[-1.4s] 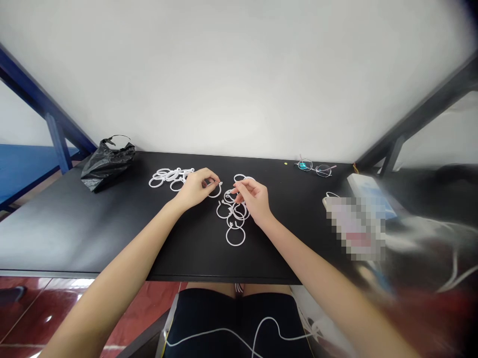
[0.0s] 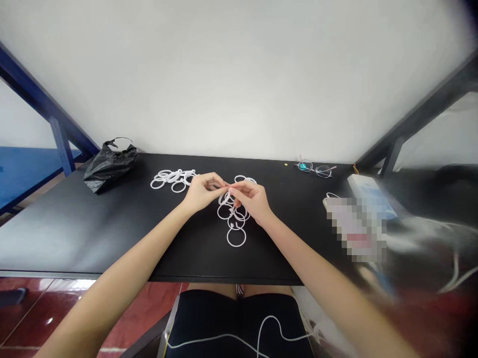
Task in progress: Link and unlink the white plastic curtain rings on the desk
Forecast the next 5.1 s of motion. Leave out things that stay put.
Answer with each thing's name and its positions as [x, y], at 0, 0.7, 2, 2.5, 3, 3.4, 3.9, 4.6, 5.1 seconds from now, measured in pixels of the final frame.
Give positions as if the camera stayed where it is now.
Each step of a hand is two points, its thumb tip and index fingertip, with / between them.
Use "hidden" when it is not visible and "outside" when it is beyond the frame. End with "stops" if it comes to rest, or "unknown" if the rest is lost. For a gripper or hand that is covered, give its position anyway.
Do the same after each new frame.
white plastic curtain ring: [225, 196] [229, 194] [228, 194] [197, 182] [197, 183] stops
left hand: [231, 189]/[223, 188] [234, 197]/[234, 188] [234, 199]/[235, 188] [203, 183]/[201, 177] [212, 181]/[210, 177] [232, 203]/[228, 200] [231, 199]/[226, 200] [226, 204]/[228, 197] [223, 199]/[225, 194]
right hand: [230, 190]/[229, 189] [231, 187]/[234, 182] [231, 189]/[231, 191] [234, 188]/[233, 191] [233, 189]/[233, 193] [234, 189]/[233, 192] [234, 190]/[233, 193] [229, 198]/[231, 198] [231, 196]/[230, 198]

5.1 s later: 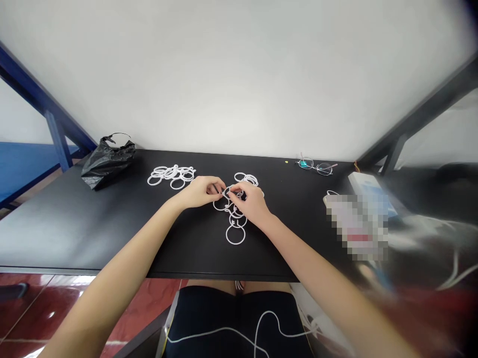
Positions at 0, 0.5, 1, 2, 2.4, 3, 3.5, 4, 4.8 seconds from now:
white plastic curtain ring: [228, 194] [221, 193] [225, 195] [228, 189] [228, 189] [185, 167] [185, 170] hidden hidden
white plastic curtain ring: hidden hidden hidden hidden hidden hidden [230, 197] [230, 198] [229, 182]
left hand: [222, 196]/[225, 191] [227, 188]/[223, 181] [229, 189]/[224, 185] [231, 199]/[235, 185] [232, 199]/[235, 184] [194, 170]/[190, 163] [194, 172]/[190, 166] [237, 205]/[238, 196] [232, 186]/[227, 186]
right hand: [230, 192]/[230, 194] [228, 192]/[225, 190] [226, 189]/[229, 191] [233, 184]/[233, 184] [234, 184]/[233, 187] [237, 181]/[235, 184] [237, 182]/[235, 185] [238, 181]/[235, 184] [235, 185]/[233, 184]

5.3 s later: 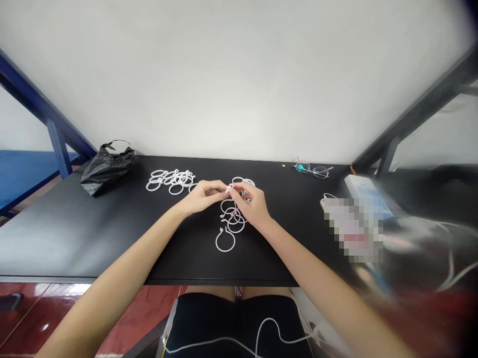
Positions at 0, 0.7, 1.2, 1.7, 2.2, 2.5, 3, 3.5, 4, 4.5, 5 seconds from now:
white plastic curtain ring: [227, 190] [229, 195] [193, 172] [186, 169] [197, 168] stops
white plastic curtain ring: hidden hidden hidden [246, 182] [246, 182] [239, 178] [241, 185] [240, 186] [231, 189] [222, 181] [223, 181]
left hand: [230, 194]/[232, 196] [233, 202]/[236, 193] [199, 174]/[197, 167] [188, 175]/[183, 168] [225, 194]/[231, 189] [225, 193]/[230, 190] [225, 195]/[231, 191] [228, 195]/[234, 184] [232, 195]/[232, 181] [228, 186]/[221, 177] [229, 187]/[220, 178]
right hand: [231, 190]/[228, 188] [232, 187]/[232, 194] [240, 181]/[238, 182] [231, 196]/[231, 192] [232, 194]/[229, 192] [234, 189]/[230, 187] [241, 182]/[237, 182] [240, 182]/[238, 176] [229, 192]/[226, 181] [233, 188]/[231, 188] [229, 189]/[229, 190]

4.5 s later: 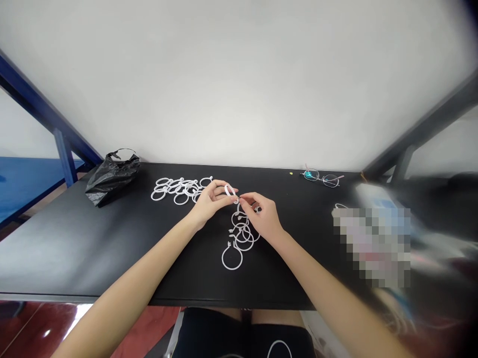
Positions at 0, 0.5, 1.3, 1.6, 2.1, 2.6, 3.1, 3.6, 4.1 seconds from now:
white plastic curtain ring: [230, 193] [231, 193] [197, 186] [193, 188] [194, 187] hidden hidden hidden hidden
white plastic curtain ring: hidden hidden hidden hidden [241, 206] [239, 202] [242, 198] [250, 193] [249, 193]
white plastic curtain ring: hidden hidden hidden hidden hidden hidden [238, 205] [241, 200] [233, 192]
left hand: [236, 199]/[229, 189] [238, 201]/[228, 191] [203, 184]/[206, 184] [193, 186]/[199, 185] [200, 186]/[202, 186] [212, 188]/[213, 187] [242, 209]/[245, 196] [239, 204]/[238, 201] [232, 195]/[228, 195]
right hand: [242, 201]/[239, 200] [237, 202]/[238, 202] [242, 204]/[239, 203] [241, 207]/[239, 210] [234, 215]/[234, 216] [238, 205]/[240, 211] [245, 200]/[245, 205] [257, 188]/[254, 192] [256, 187]/[255, 195]

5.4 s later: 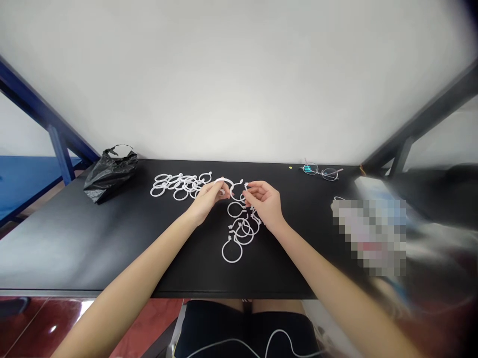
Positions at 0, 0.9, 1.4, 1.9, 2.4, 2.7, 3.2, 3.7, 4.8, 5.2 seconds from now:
white plastic curtain ring: [238, 192] [251, 201] [248, 198] [241, 193] [237, 192] [235, 192] [230, 191] [220, 181] [214, 183] [214, 183]
white plastic curtain ring: [223, 184] [219, 197] [233, 202] stops
left hand: [227, 181]/[227, 196] [231, 188]/[233, 189] [237, 207]/[239, 199] [230, 186]/[236, 188] [239, 194]/[240, 189] [237, 191]/[239, 189] [235, 192]/[235, 187] [225, 184]/[221, 186] [228, 191]/[227, 201] [231, 191]/[217, 207]
right hand: [242, 192]/[248, 187] [239, 194]/[242, 194] [242, 193]/[244, 191] [241, 194]/[242, 191] [237, 197]/[235, 192] [237, 198]/[235, 193] [241, 193]/[240, 192] [234, 203]/[236, 195] [232, 207]/[230, 207] [230, 206]/[229, 199]

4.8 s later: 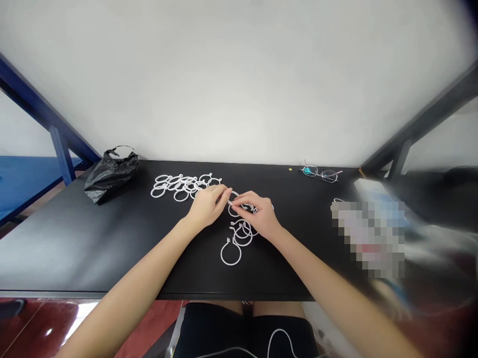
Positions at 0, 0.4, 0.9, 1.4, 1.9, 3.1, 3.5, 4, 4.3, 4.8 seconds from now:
white plastic curtain ring: [234, 199] [233, 202] [233, 200] [221, 189] [200, 185] hidden hidden hidden hidden hidden
white plastic curtain ring: [235, 211] [235, 211] [235, 211] [235, 211] [236, 206] [234, 204] [235, 199] [231, 198] stops
left hand: [230, 190]/[228, 200] [232, 191]/[218, 206] [233, 191]/[218, 208] [219, 182]/[206, 196] [205, 180]/[197, 191] [232, 214]/[232, 213] [238, 205]/[226, 210] [239, 200]/[229, 208] [236, 203]/[227, 204] [235, 204]/[227, 201]
right hand: [233, 207]/[231, 207] [231, 205]/[230, 199] [232, 207]/[235, 199] [234, 202]/[236, 195] [229, 214]/[231, 215] [235, 208]/[232, 207] [236, 200]/[237, 196] [239, 195]/[239, 198] [236, 200]/[236, 202] [235, 200]/[236, 202]

